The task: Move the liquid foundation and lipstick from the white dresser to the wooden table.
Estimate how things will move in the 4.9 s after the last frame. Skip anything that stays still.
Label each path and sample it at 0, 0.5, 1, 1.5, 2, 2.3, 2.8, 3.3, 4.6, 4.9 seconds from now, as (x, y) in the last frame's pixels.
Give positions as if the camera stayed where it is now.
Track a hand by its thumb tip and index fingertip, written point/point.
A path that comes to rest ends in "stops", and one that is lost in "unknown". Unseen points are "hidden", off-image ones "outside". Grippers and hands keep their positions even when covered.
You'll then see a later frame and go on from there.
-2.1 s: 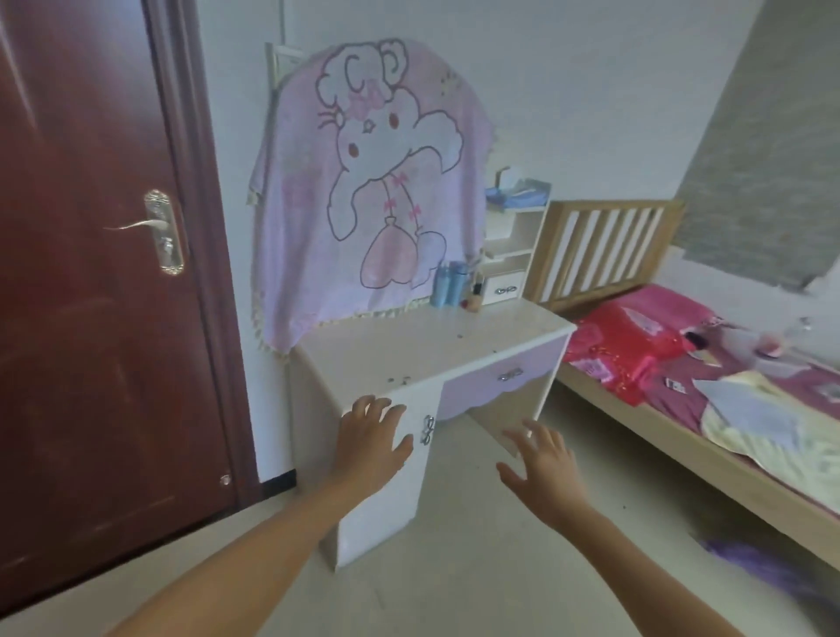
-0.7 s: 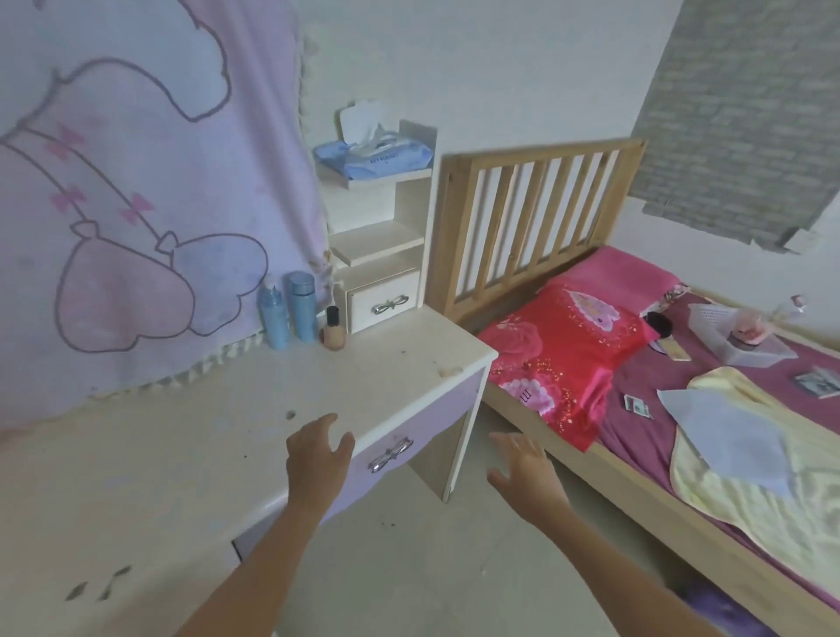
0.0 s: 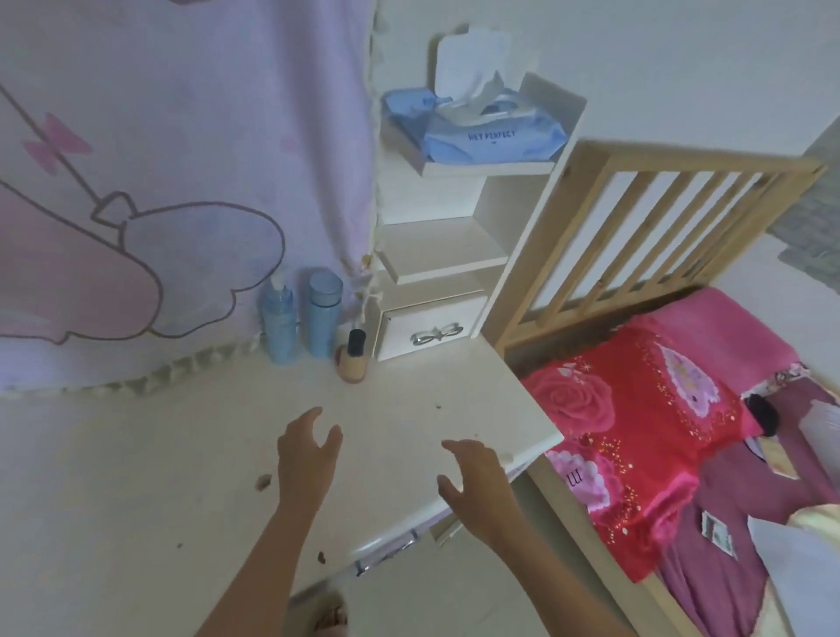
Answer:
liquid foundation bottle with black cap: (353, 359) (353, 359) (349, 354) (272, 408) (255, 510) outside hidden hidden hidden hidden
small dark red lipstick: (339, 355) hidden hidden hidden (308, 417) (246, 548) outside hidden hidden hidden
left hand: (332, 430)/(318, 412) (367, 373)/(343, 354) (358, 355)/(341, 354) (295, 406)/(258, 408) (283, 489)/(259, 512) outside unknown
right hand: (435, 471)/(441, 437) (411, 394)/(408, 378) (391, 352)/(378, 355) (368, 402)/(349, 378) (331, 419)/(304, 418) (264, 522)/(211, 566) unknown

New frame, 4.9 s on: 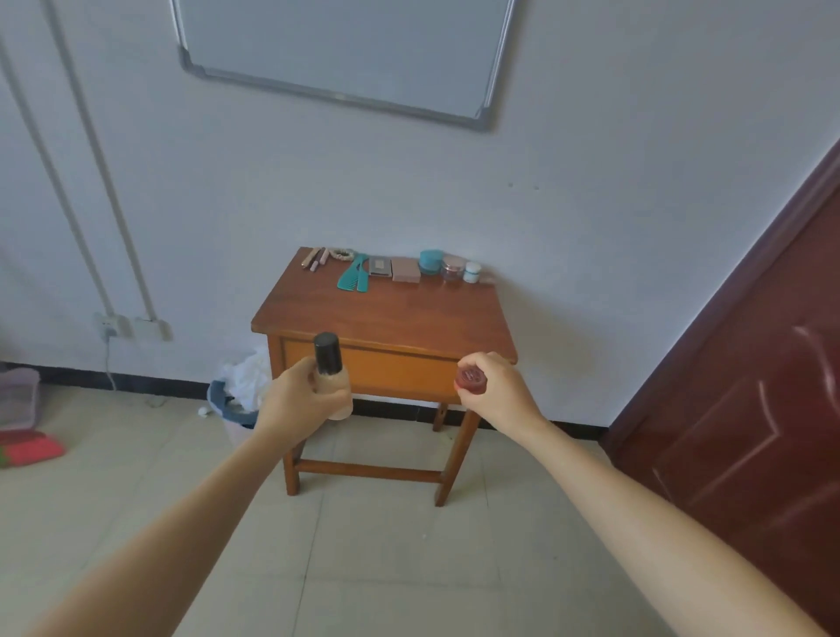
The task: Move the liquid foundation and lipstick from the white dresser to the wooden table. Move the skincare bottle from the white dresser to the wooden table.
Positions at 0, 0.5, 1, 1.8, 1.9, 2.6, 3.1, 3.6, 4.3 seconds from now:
liquid foundation bottle with black cap: (332, 376) (432, 291) (434, 266) (437, 264) (436, 265) (432, 260) (432, 260) hidden hidden
small dark red lipstick: (471, 380) (499, 310) (471, 292) (448, 279) (448, 279) (445, 274) (445, 274) hidden hidden
left hand: (348, 384)/(335, 380) (439, 301)/(433, 294) (440, 277)/(436, 272) (440, 270)/(436, 270) (439, 271)/(437, 269) (429, 283)/(426, 268) (455, 314)/(461, 298) (503, 332)/(521, 353) outside
right hand: (456, 386)/(455, 365) (492, 315)/(490, 304) (467, 294)/(465, 288) (443, 283)/(447, 278) (443, 285)/(446, 278) (464, 294)/(475, 282) (483, 352)/(498, 342) (520, 446)/(554, 452) outside

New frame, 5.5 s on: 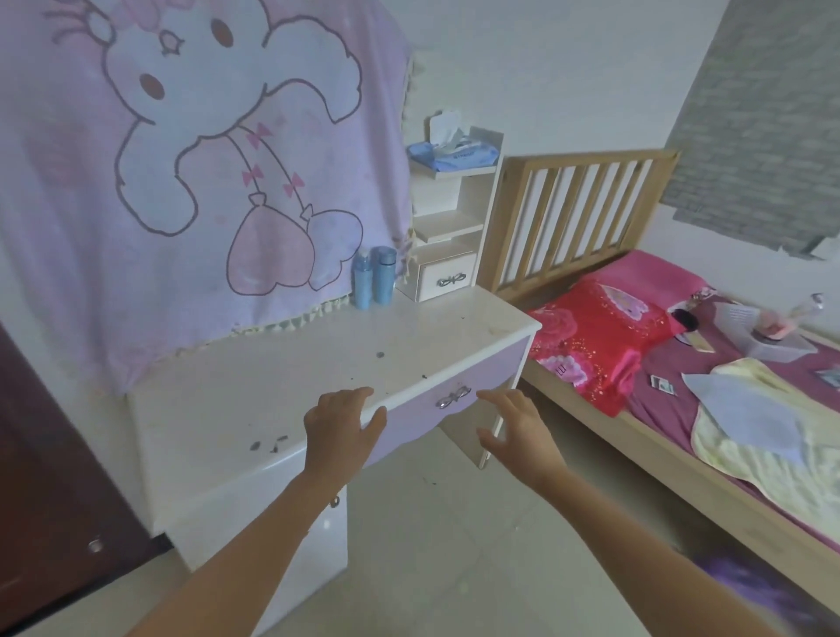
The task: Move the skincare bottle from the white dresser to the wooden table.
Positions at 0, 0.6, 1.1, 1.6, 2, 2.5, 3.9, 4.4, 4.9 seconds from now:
blue skincare bottle with white pump: (362, 280) (362, 280) (362, 280) (367, 277) (364, 283) (337, 297) hidden hidden hidden
blue skincare bottle with round cap: (385, 276) (385, 276) (385, 276) (386, 274) (384, 280) (360, 271) outside hidden hidden
left hand: (384, 407)/(370, 391) (417, 313)/(394, 314) (379, 275)/(357, 275) (377, 280)/(361, 266) (371, 279)/(358, 271) (351, 290)/(335, 270) unknown
right hand: (480, 428)/(476, 389) (461, 319)/(453, 301) (406, 284)/(400, 268) (381, 270)/(378, 244) (379, 275)/(376, 251) (364, 267)/(347, 246) unknown

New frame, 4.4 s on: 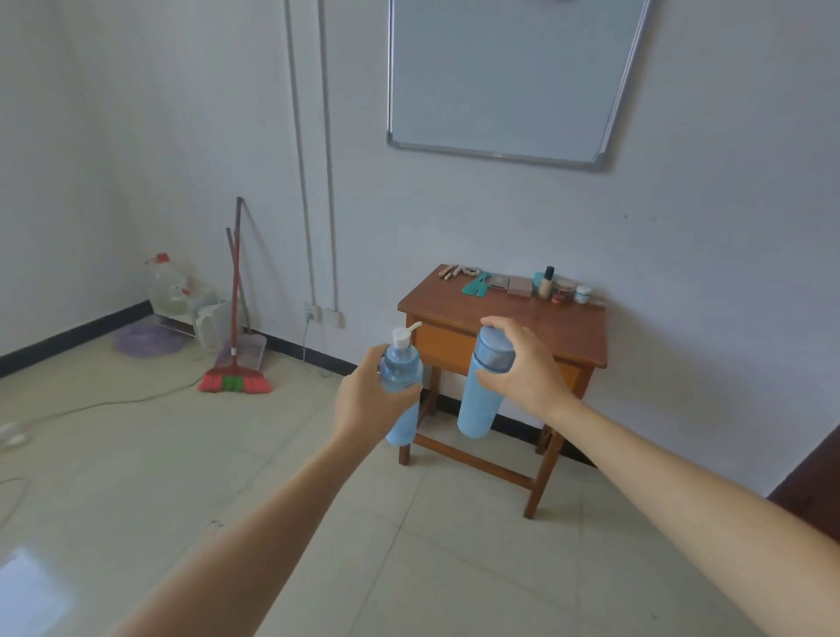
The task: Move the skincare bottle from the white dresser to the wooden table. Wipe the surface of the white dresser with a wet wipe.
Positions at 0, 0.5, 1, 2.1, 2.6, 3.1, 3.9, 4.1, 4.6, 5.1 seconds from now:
blue skincare bottle with white pump: (402, 387) (431, 316) (486, 288) (536, 277) (536, 278) (536, 278) hidden hidden hidden hidden
blue skincare bottle with round cap: (486, 381) (489, 323) (538, 298) (579, 274) (574, 273) (574, 273) hidden hidden hidden hidden
left hand: (416, 384)/(398, 350) (441, 306)/(431, 295) (492, 282)/(488, 270) (544, 275)/(536, 265) (538, 278)/(534, 263) (549, 282)/(563, 285) (513, 423)/(566, 428) (496, 478)/(553, 490) unknown
right hand: (476, 372)/(479, 321) (485, 316)/(487, 285) (539, 293)/(547, 271) (577, 272)/(583, 260) (575, 273)/(598, 262) (584, 292)/(608, 293) (373, 519)/(391, 577) (257, 599)/outside unknown

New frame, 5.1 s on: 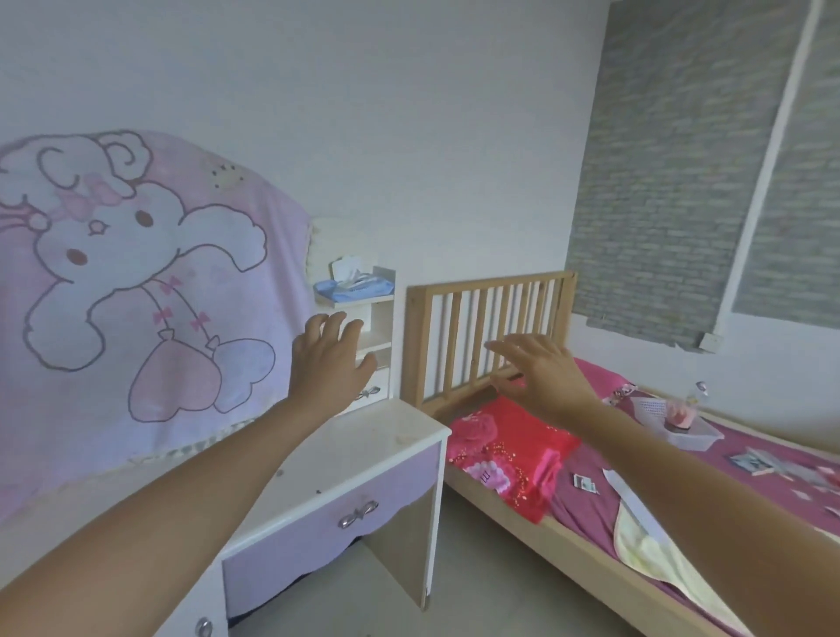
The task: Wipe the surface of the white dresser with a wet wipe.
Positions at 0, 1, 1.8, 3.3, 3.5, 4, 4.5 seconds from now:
white wet wipe: hidden hidden (351, 282) (371, 248) (389, 254) (409, 348) (409, 383)
left hand: (367, 351)/(355, 324) (350, 284)/(336, 272) (357, 284)/(334, 285) (350, 294)/(333, 299) (344, 294)/(332, 296) (367, 340)/(389, 351) (373, 439)/(353, 442)
right hand: (488, 373)/(482, 336) (411, 280)/(405, 268) (357, 279)/(357, 285) (383, 210)/(386, 213) (390, 213)/(392, 216) (383, 323)/(383, 323) (400, 377)/(396, 380)

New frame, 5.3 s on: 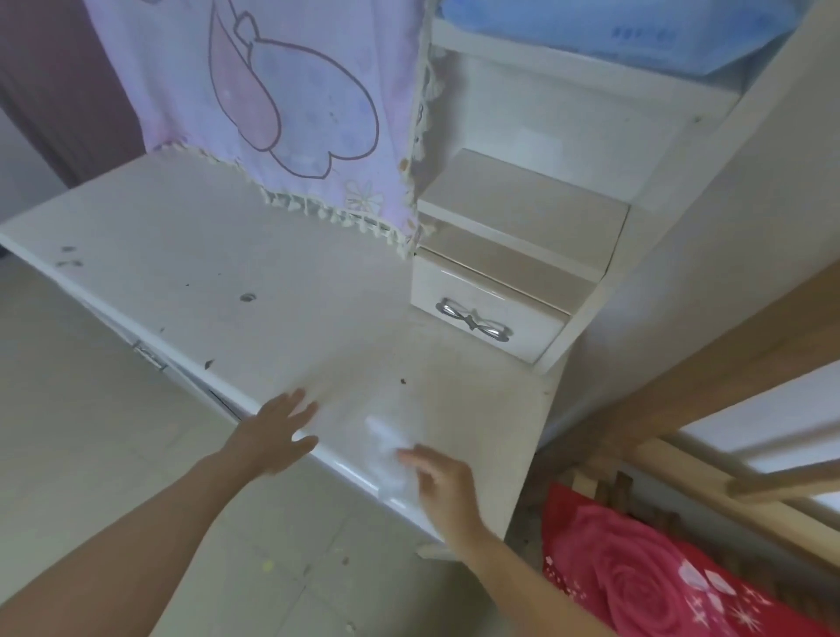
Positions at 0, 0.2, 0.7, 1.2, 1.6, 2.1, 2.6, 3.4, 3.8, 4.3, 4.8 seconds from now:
white wet wipe: (390, 460) (466, 367) (348, 468) (366, 382) (392, 352) (180, 382) (338, 271) (310, 240) (177, 307) (199, 285) (161, 299)
left hand: (316, 427)/(318, 388) (293, 430)/(317, 386) (271, 433)/(315, 386) (236, 419)/(267, 374) (126, 372)/(138, 326) (103, 337)/(127, 299) (93, 330)/(130, 295) (91, 332)/(132, 299) (88, 335)/(130, 300) (11, 267)/(14, 224) (12, 275)/(36, 235)
right hand: (410, 466)/(395, 456) (491, 381)/(472, 367) (369, 471)/(349, 452) (394, 458)/(364, 405) (415, 396)/(403, 355) (221, 407)/(193, 380) (339, 302)/(347, 285) (333, 253)/(317, 229) (220, 322)/(176, 294) (226, 305)/(204, 270) (176, 324)/(170, 292)

